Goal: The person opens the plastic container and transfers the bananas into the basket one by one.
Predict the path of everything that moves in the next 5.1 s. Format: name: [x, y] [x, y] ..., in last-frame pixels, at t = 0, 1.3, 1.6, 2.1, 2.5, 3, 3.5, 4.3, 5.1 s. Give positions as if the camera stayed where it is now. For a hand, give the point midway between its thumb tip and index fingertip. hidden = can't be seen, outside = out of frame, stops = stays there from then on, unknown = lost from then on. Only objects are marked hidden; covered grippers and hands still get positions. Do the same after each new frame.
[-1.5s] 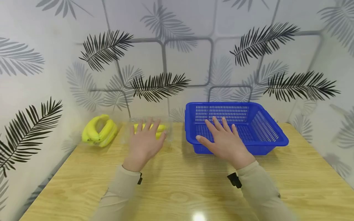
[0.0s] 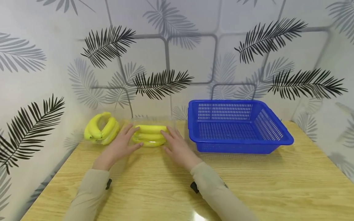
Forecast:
clear plastic clamshell container: [149, 134] [152, 140] [153, 140] [153, 140] [154, 140] [155, 137] [156, 136] [157, 131] [159, 132]
bunch of yellow bananas: [149, 135] [151, 142] stops
left hand: [145, 134] [141, 139] [140, 138] [137, 136] [139, 139] stops
right hand: [164, 137] [168, 141] [167, 142] [168, 139] [170, 136] [173, 131] [176, 124] [175, 124] [164, 131]

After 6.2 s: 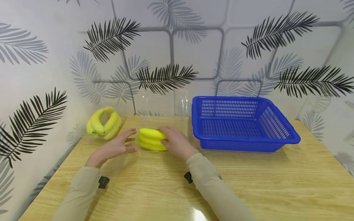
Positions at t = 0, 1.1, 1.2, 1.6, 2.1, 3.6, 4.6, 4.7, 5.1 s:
bunch of yellow bananas: [154, 139] [171, 117] [176, 115] [194, 110] [217, 114] [233, 131] stops
right hand: [161, 133] [181, 112] [185, 110] [201, 107] [222, 110] [236, 126] [230, 115] [225, 112] [188, 124]

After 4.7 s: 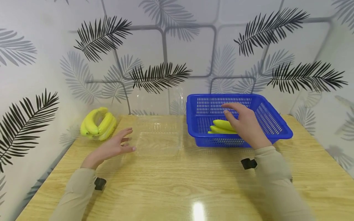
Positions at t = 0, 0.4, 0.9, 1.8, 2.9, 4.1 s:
clear plastic clamshell container: [98, 124] [98, 124] [98, 124] [99, 126] [95, 135] [98, 142]
bunch of curved yellow bananas: [90, 123] [90, 123] [90, 123] [90, 123] [86, 136] [88, 144]
single yellow banana: [107, 121] [107, 121] [107, 121] [106, 123] [105, 132] [108, 138]
left hand: [139, 136] [135, 133] [107, 118] [99, 126] [90, 131] [88, 135]
right hand: [219, 110] [182, 122] [158, 132] [150, 136] [114, 140] [114, 147]

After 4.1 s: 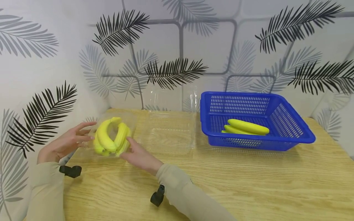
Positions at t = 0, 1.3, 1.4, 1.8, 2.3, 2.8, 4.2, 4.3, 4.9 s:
clear plastic clamshell container: [113, 136] [157, 120] [163, 123] [182, 133] [204, 151] [225, 179] [227, 181] [227, 181] [229, 178]
bunch of curved yellow bananas: [104, 137] [149, 122] [155, 125] [174, 135] [197, 156] [223, 183] [233, 185] [240, 186] [240, 186]
single yellow banana: [122, 133] [168, 115] [175, 117] [194, 126] [215, 145] [237, 170] [241, 169] [246, 168] [246, 168]
left hand: [103, 128] [139, 111] [144, 113] [161, 121] [179, 134] [199, 154] [201, 165] [202, 167] [206, 171]
right hand: [128, 142] [183, 112] [188, 113] [206, 120] [227, 138] [245, 158] [225, 194] [225, 193] [223, 188]

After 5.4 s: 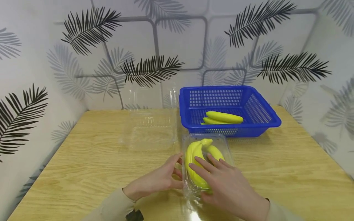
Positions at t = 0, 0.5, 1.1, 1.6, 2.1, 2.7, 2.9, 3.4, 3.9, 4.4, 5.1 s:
clear plastic clamshell container: [207, 166] [206, 165] [207, 165] [208, 166] [213, 165] [224, 168] [228, 169] [235, 169] [239, 170] [237, 170] [232, 164]
right hand: [195, 174] [194, 173] [197, 172] [201, 171] [217, 160] [239, 152] [249, 151] [276, 152] [292, 162] [282, 176] [271, 168]

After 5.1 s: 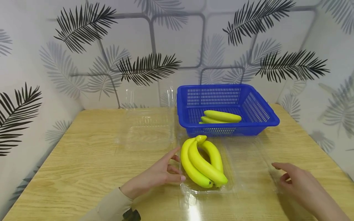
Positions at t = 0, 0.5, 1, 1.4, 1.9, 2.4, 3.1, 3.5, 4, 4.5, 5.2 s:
bunch of curved yellow bananas: [196, 163] [195, 163] [195, 163] [194, 163] [193, 162] [193, 160] [193, 160] [196, 155] [203, 128] [200, 105] [193, 110]
single yellow banana: [215, 155] [213, 148] stops
right hand: [269, 167] [261, 155] [219, 154] [197, 161] [192, 155] [195, 156] [196, 154] [200, 151] [208, 129] [203, 105] [194, 108]

